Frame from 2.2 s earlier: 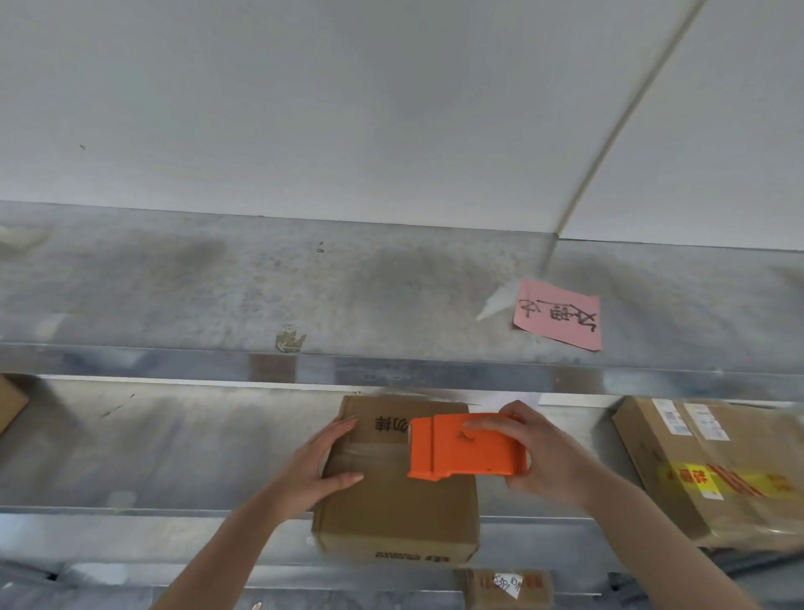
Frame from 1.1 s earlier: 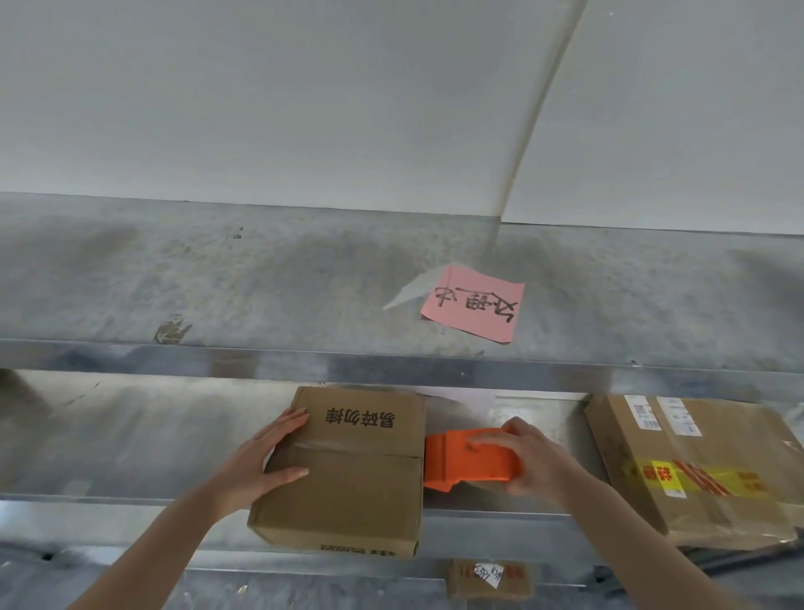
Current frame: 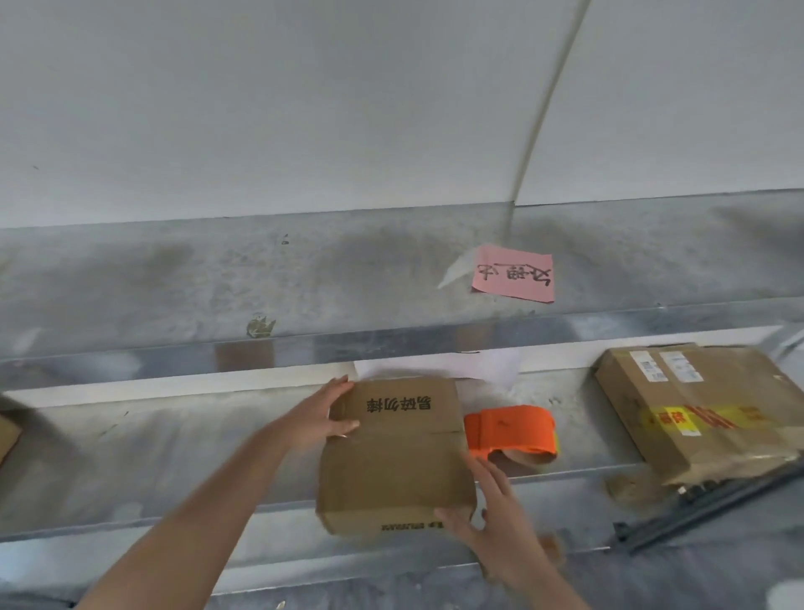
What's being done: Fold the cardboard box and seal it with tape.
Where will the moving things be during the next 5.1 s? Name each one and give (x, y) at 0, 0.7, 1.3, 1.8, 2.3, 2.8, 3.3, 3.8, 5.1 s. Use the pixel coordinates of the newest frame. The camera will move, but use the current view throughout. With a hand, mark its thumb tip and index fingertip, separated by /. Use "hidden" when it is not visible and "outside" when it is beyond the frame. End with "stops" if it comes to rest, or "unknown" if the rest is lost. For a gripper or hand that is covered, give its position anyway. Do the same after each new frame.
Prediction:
cardboard box with black Chinese print: (394, 453) (346, 452) (352, 451) (360, 440) (361, 445) (341, 452) (341, 452) (341, 452) (357, 443)
orange tape dispenser: (511, 435) (511, 435) (511, 435) (512, 439) (529, 476) (420, 526) (323, 552) (445, 484) (490, 473)
left hand: (360, 423)/(353, 378) (315, 509)/(294, 454) (316, 521)/(311, 454) (318, 511)/(320, 446) (318, 506)/(319, 444) (316, 501)/(338, 470) (282, 552)/(309, 541) (231, 512)/(226, 527) (321, 509)/(319, 449)
right hand: (437, 511)/(461, 447) (374, 487)/(385, 428) (454, 464)/(470, 397) (514, 464)/(517, 413) (544, 512)/(546, 454) (484, 575)/(439, 481) (391, 591)/(347, 506) (492, 523)/(462, 450) (531, 509)/(501, 446)

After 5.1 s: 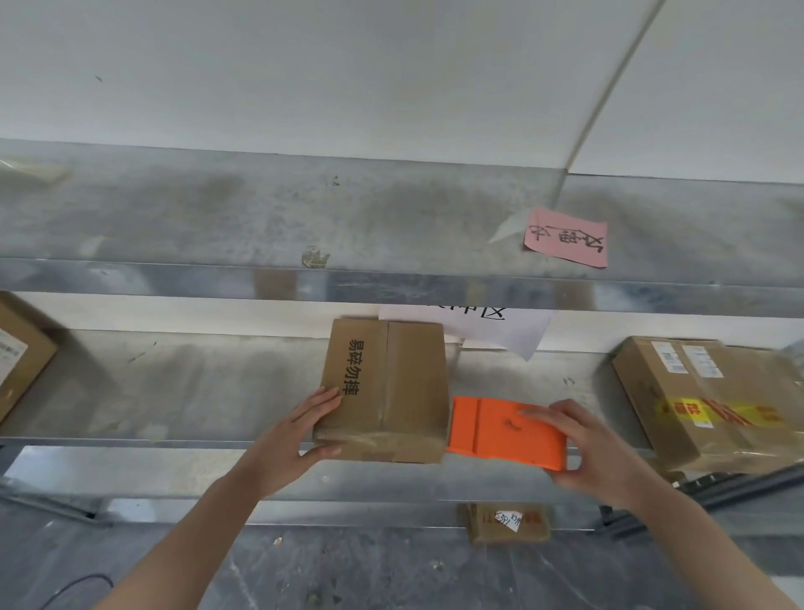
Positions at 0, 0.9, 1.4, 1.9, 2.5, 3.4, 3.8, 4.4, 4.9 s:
cardboard box with black Chinese print: (383, 390) (393, 390) (393, 390) (384, 387) (380, 385) (371, 391) (368, 396) (344, 396) (356, 401)
orange tape dispenser: (507, 433) (496, 423) (496, 415) stops
left hand: (342, 448)/(342, 394) (349, 442)/(346, 392) (359, 425)/(346, 399) (353, 438)/(344, 387) (322, 443)/(337, 397) (323, 450)/(328, 411) (305, 359)/(301, 328) (290, 444)/(272, 405) (299, 390)/(285, 338)
right hand: (542, 471)/(522, 409) (524, 452)/(500, 406) (491, 437)/(487, 391) (421, 445)/(418, 403) (442, 449)/(428, 408) (431, 442)/(424, 408) (379, 475)/(414, 420) (375, 457)/(408, 386) (348, 473)/(401, 420)

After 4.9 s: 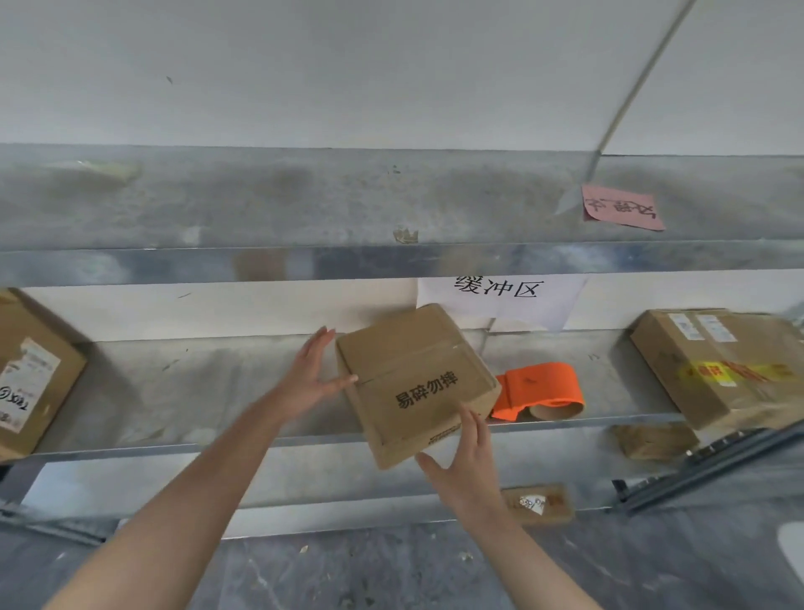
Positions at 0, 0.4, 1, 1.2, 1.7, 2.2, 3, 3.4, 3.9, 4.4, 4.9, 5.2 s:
cardboard box with black Chinese print: (413, 382) (405, 389) (407, 364) (421, 371) (420, 373) (417, 365) stops
orange tape dispenser: (538, 391) (538, 391) (540, 391) (544, 395) (584, 409) (528, 372) (426, 391) (521, 388) (517, 396) (522, 399) (585, 384) (565, 387)
left hand: (355, 377)/(334, 329) (358, 410)/(335, 370) (385, 410)/(353, 358) (395, 421)/(374, 365) (393, 419)/(367, 368) (395, 376)/(398, 377) (353, 395)/(354, 408) (323, 404)/(324, 418) (347, 407)/(352, 418) (397, 421)/(385, 376) (398, 426)/(390, 376) (402, 426)/(388, 377)
right hand: (416, 450)/(459, 398) (410, 463)/(442, 390) (554, 421)/(539, 367) (570, 423)/(548, 374) (601, 434)/(593, 383) (567, 406)/(554, 349) (467, 429)/(449, 369) (559, 431)/(540, 370) (549, 434)/(535, 376) (557, 433)/(543, 379) (629, 413)/(602, 362) (599, 414)/(571, 370)

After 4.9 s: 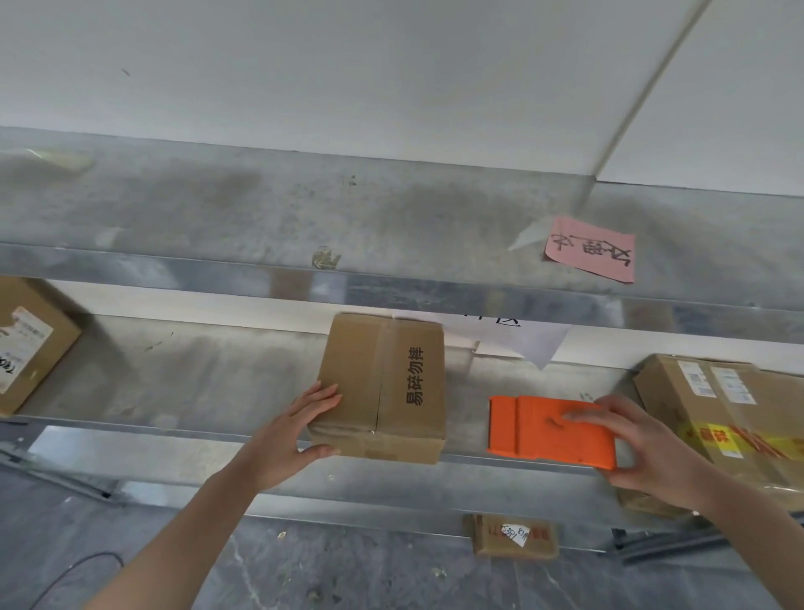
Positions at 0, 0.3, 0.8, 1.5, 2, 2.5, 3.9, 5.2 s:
cardboard box with black Chinese print: (379, 386) (380, 386) (383, 386) (383, 384) (380, 384) (381, 385) (375, 412) outside
orange tape dispenser: (551, 431) (532, 430) (493, 427) (497, 422) stops
left hand: (340, 447)/(342, 392) (343, 448)/(341, 393) (348, 434)/(344, 392) (351, 425)/(352, 399) (332, 447)/(343, 392) (326, 437)/(336, 403) (316, 500)/(313, 398) outside
right hand: (593, 473)/(569, 412) (565, 466)/(537, 414) (521, 461)/(495, 412) (450, 441)/(448, 394) (447, 432)/(432, 400) (439, 446)/(425, 415) (512, 496)/(533, 423) outside

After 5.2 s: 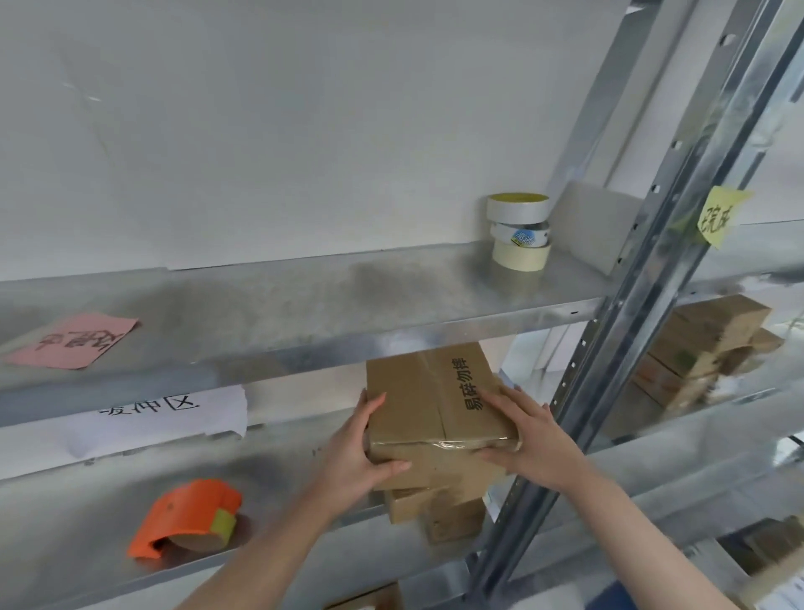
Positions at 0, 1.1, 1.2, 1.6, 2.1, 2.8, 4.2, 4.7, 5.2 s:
left hand: (416, 470)/(386, 390) (400, 485)/(383, 404) (372, 500)/(360, 415) outside outside outside outside outside outside
right hand: (475, 451)/(480, 386) (483, 456)/(483, 392) (460, 472)/(465, 405) outside/(168, 497) outside outside outside outside outside

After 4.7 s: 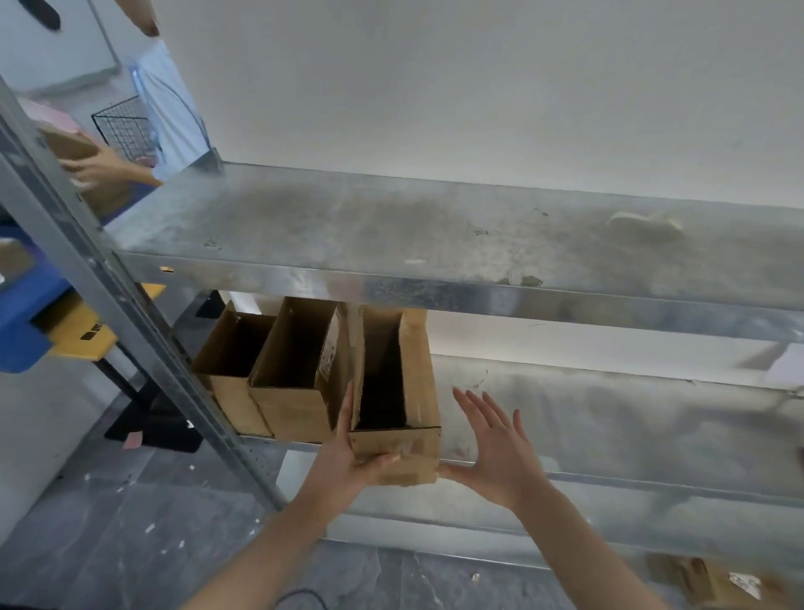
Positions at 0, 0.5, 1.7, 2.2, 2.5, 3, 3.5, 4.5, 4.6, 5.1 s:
narrow cardboard box with white label: (394, 396) (475, 413) (767, 436) (765, 432) (773, 433) (800, 446) (776, 448) (798, 441) (793, 440) (768, 443)
left hand: (407, 456)/(362, 383) (517, 503)/(476, 438) outside outside outside/(741, 361) outside/(803, 422) outside/(803, 371) outside outside outside/(778, 369)
right hand: (430, 459)/(454, 384) (715, 531)/(696, 449) outside outside outside outside outside outside outside outside

